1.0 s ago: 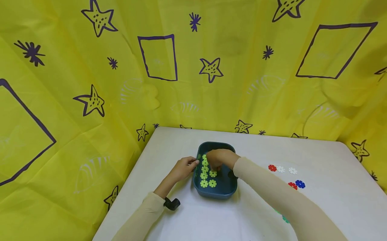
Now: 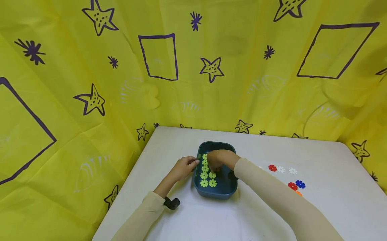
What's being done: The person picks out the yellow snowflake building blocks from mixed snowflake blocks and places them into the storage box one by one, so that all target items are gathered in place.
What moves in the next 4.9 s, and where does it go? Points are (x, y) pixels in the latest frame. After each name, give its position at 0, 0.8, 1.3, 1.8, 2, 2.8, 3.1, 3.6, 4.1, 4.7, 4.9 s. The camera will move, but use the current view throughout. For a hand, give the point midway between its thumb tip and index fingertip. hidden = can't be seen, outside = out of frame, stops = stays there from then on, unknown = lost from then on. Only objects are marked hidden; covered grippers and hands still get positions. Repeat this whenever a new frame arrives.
yellow snowflake block: (275, 193) (275, 193) (275, 193) (275, 193) (275, 193) (275, 193) (272, 192) (264, 187) (257, 175) (232, 161) (226, 161)
right hand: (216, 172) (245, 155) (272, 178) (278, 190) (277, 193) (279, 192) (276, 190) (268, 185) (261, 173) (236, 159) (230, 159)

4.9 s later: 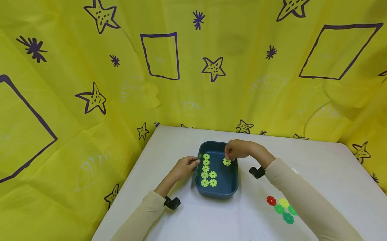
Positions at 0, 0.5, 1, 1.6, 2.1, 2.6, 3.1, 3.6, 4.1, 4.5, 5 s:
yellow snowflake block: (227, 161) (218, 161) (215, 166) stops
right hand: (231, 159) (222, 161) (221, 162) (220, 164) (219, 164) (228, 150) (269, 160) (285, 187) (290, 199) stops

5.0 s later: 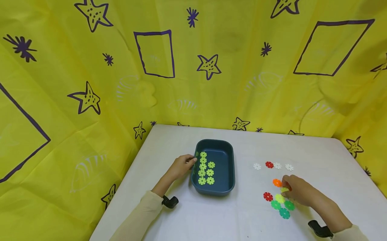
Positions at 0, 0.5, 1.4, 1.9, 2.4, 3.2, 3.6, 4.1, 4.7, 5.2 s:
yellow snowflake block: (284, 190) (287, 192) (258, 164) (230, 154) (216, 156) (211, 158) stops
right hand: (286, 192) (290, 190) (262, 163) (235, 153) (220, 154) (215, 155) (214, 155) (214, 155) (245, 149) (276, 177)

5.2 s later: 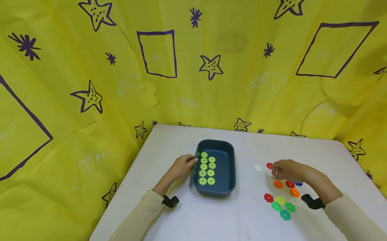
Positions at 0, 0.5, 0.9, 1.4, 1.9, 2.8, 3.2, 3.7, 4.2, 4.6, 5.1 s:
yellow snowflake block: (280, 200) (280, 200) (281, 200) (281, 200) (280, 199) (252, 160) (229, 151) (218, 150) (211, 152) hidden hidden
right hand: (277, 178) (283, 199) (284, 201) (285, 198) (285, 196) (255, 160) (233, 150) (221, 148) (214, 149) (211, 149) (210, 150)

